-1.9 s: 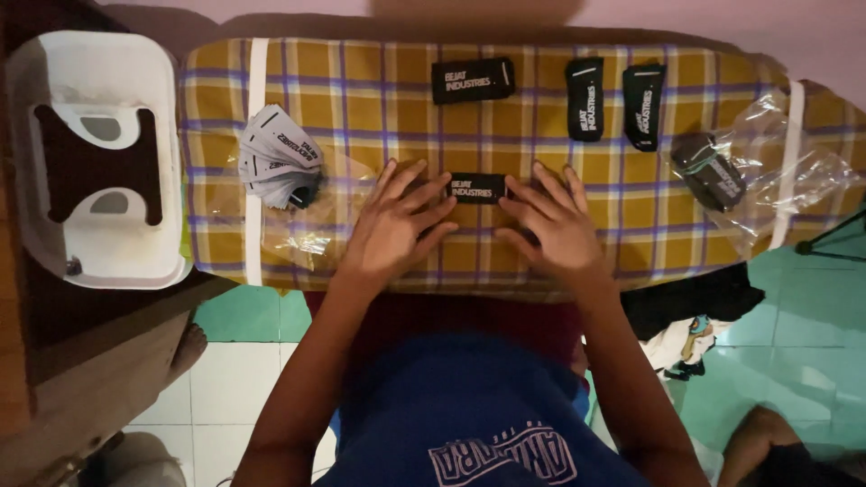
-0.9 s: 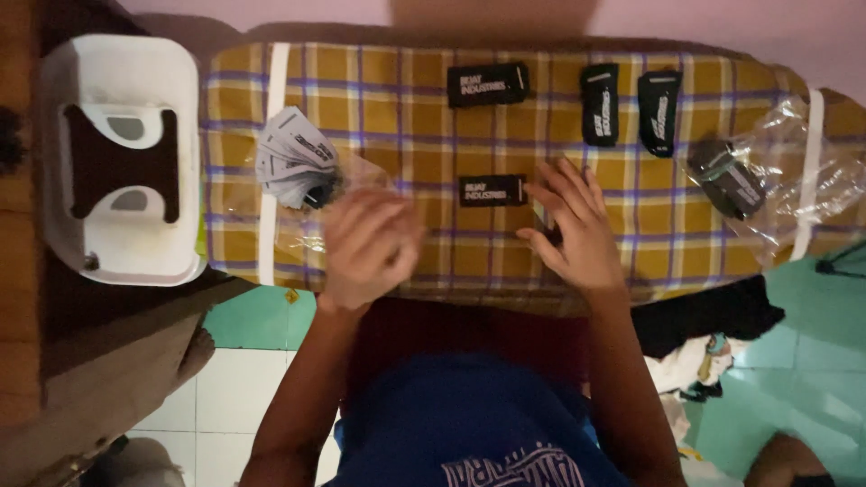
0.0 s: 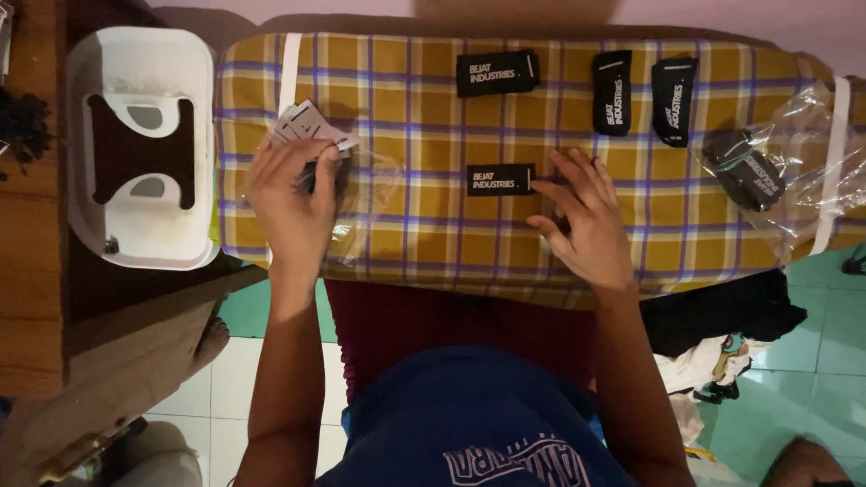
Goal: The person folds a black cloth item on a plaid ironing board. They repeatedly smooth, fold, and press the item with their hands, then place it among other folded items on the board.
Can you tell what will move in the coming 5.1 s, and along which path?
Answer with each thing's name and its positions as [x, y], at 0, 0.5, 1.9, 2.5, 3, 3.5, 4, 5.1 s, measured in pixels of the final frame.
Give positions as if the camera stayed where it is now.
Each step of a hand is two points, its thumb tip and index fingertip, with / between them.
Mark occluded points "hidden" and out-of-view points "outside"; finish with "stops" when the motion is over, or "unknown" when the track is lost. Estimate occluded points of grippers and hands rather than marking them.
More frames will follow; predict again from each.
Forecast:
black printed cloth label: [323, 133] [317, 135] [320, 136] [321, 135] [366, 153] [492, 210] [500, 197] [501, 177]
left hand: [330, 151]/[336, 151] [322, 140]/[326, 149] [317, 123]/[322, 121] [309, 145]/[310, 115] [345, 151]/[359, 148] [483, 205]/[495, 194] [485, 188]/[483, 183] [490, 190]/[490, 158]
right hand: [525, 216]/[533, 186] [527, 218]/[531, 186] [532, 221]/[535, 184] [530, 218]/[535, 184] [532, 213]/[544, 172] [508, 215]/[533, 156] [521, 192]/[527, 185] [502, 184]/[515, 155]

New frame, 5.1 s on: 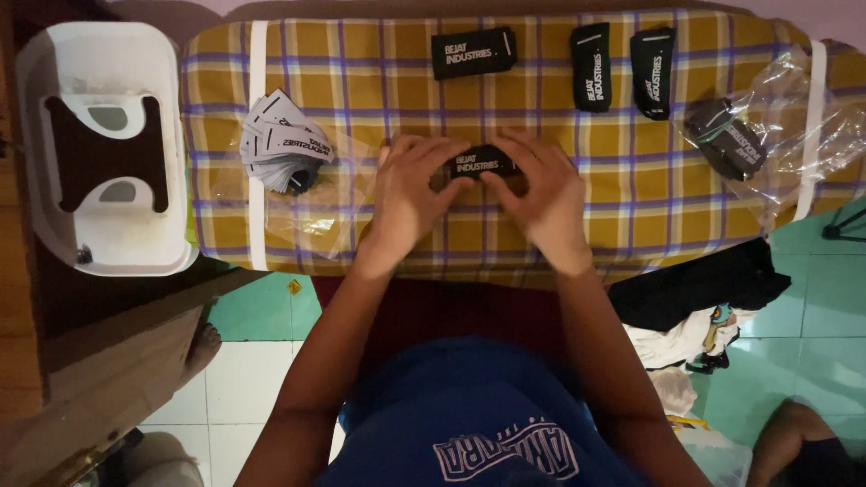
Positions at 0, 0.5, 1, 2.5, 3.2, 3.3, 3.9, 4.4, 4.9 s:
left hand: [471, 177]/[468, 144] [468, 166]/[467, 155] [475, 176]/[470, 159] [468, 181]/[466, 165] [463, 191]/[467, 166] [465, 208]/[468, 170] [468, 227]/[464, 171] [465, 220]/[463, 168] [462, 220]/[461, 172]
right hand: [482, 170]/[494, 140] [494, 162]/[489, 152] [491, 174]/[489, 152] [574, 128]/[542, 137] [442, 238]/[469, 172] [438, 247]/[468, 170] [447, 240]/[484, 156] [462, 225]/[492, 149] [465, 222]/[485, 154]

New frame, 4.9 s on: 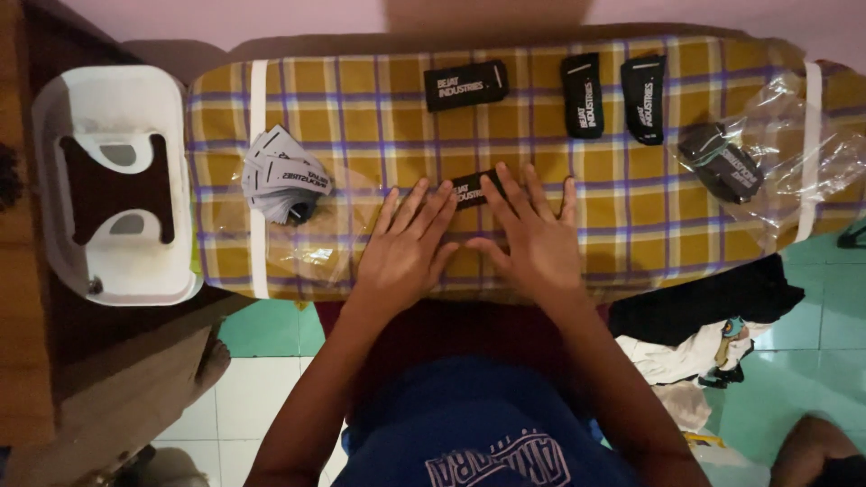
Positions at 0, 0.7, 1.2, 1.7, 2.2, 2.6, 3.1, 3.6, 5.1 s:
black printed cloth label: [299, 174] [299, 174] [299, 174] [299, 174] [307, 178] [418, 223] [481, 209] [478, 194] hidden
left hand: [460, 244]/[458, 198] [459, 245]/[456, 196] [432, 261]/[436, 248] [353, 234]/[362, 237] [323, 180]/[327, 175] [430, 196]/[413, 152] [458, 208]/[446, 201] [446, 189]/[447, 180] [461, 236]/[469, 180]
right hand: [462, 246]/[481, 179] [466, 256]/[482, 186] [484, 240]/[509, 179] [488, 239]/[510, 183] [489, 237]/[508, 187] [497, 246]/[513, 204] [500, 207]/[507, 191] [510, 173]/[505, 167] [473, 217]/[473, 169]

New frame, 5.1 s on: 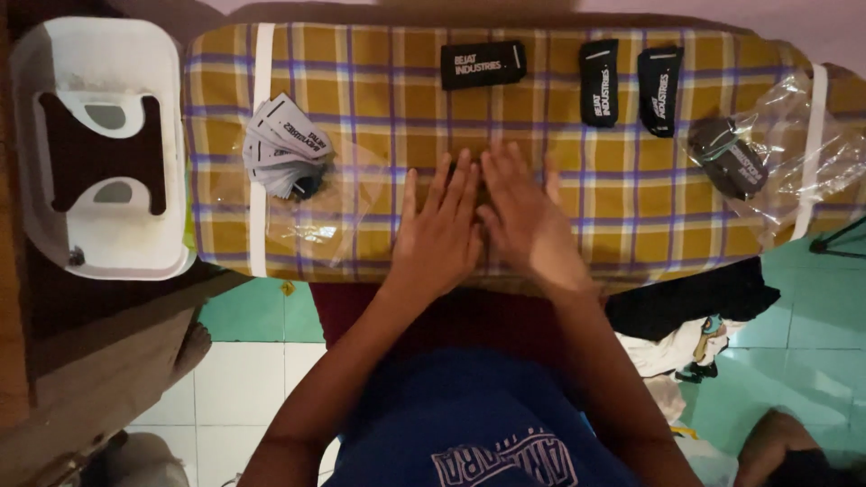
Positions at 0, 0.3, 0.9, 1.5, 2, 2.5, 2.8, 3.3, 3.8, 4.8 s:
black printed cloth label: [299, 126] [299, 126] [299, 126] [299, 126] [299, 126] [299, 126] [299, 126] [310, 133] [309, 154] [488, 182]
left hand: [469, 222]/[480, 164] [470, 227]/[470, 167] [475, 224]/[457, 157] [475, 226]/[469, 162] [476, 226]/[472, 163] [454, 222]/[456, 199] [351, 164]/[322, 151] [322, 160]/[322, 151] [324, 158]/[319, 161] [466, 176]/[460, 176]
right hand: [481, 203]/[485, 153] [472, 213]/[484, 157] [488, 202]/[520, 143] [482, 213]/[504, 152] [487, 221]/[508, 159] [492, 220]/[513, 158] [494, 216]/[521, 153] [495, 219]/[525, 154] [494, 219]/[530, 150] [510, 180]/[511, 164]

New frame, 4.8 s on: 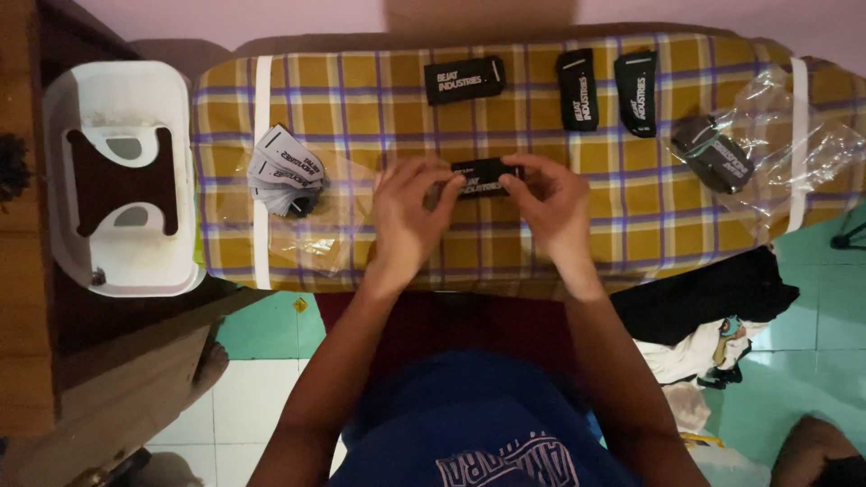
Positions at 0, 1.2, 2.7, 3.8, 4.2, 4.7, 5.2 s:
small stack of black cloth labels: [484, 176] [484, 176] [477, 182] [441, 41] hidden hidden hidden
black printed cloth label: [482, 180] [485, 186] [479, 182] [448, 59] hidden hidden hidden
thick stack of black cloth labels: [464, 80] [464, 80] [464, 80] [464, 80] [456, 62] [460, 60] [458, 52]
left hand: [461, 175]/[454, 175] [483, 246]/[474, 182] [464, 197]/[476, 161] [448, 68]/[445, 57] [452, 91]/[456, 76] [460, 84]/[433, 98] [450, 71]/[444, 54]
right hand: [505, 178]/[506, 162] [468, 244]/[497, 173] [498, 188]/[501, 174] [465, 48]/[456, 44] [469, 98]/[466, 79] [466, 86]/[464, 62] [472, 71]/[463, 48]

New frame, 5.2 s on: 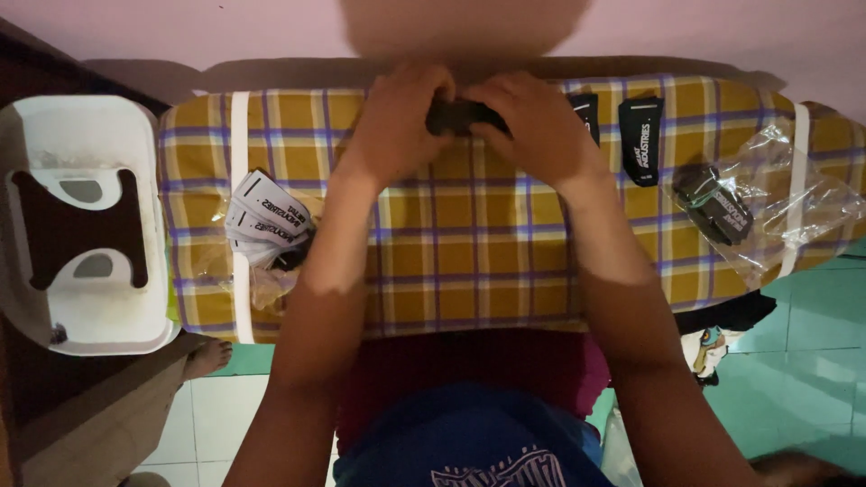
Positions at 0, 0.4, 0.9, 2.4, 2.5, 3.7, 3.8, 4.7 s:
thick stack of black cloth labels: [465, 118] [452, 101] [432, 127] [489, 124] [489, 135] [480, 149] [481, 150] [488, 147]
left hand: [453, 125]/[448, 111] [483, 121]/[486, 83] [440, 81]/[443, 111] [456, 118]/[469, 102] [461, 130]/[476, 116] [466, 175]/[476, 126] [464, 167]/[477, 134] [460, 174]/[469, 124]
right hand: [475, 125]/[466, 100] [460, 126]/[450, 104] [441, 152]/[437, 140] [515, 125]/[521, 92] [513, 133]/[516, 99] [486, 165]/[479, 123] [485, 167]/[475, 122] [501, 172]/[489, 119]

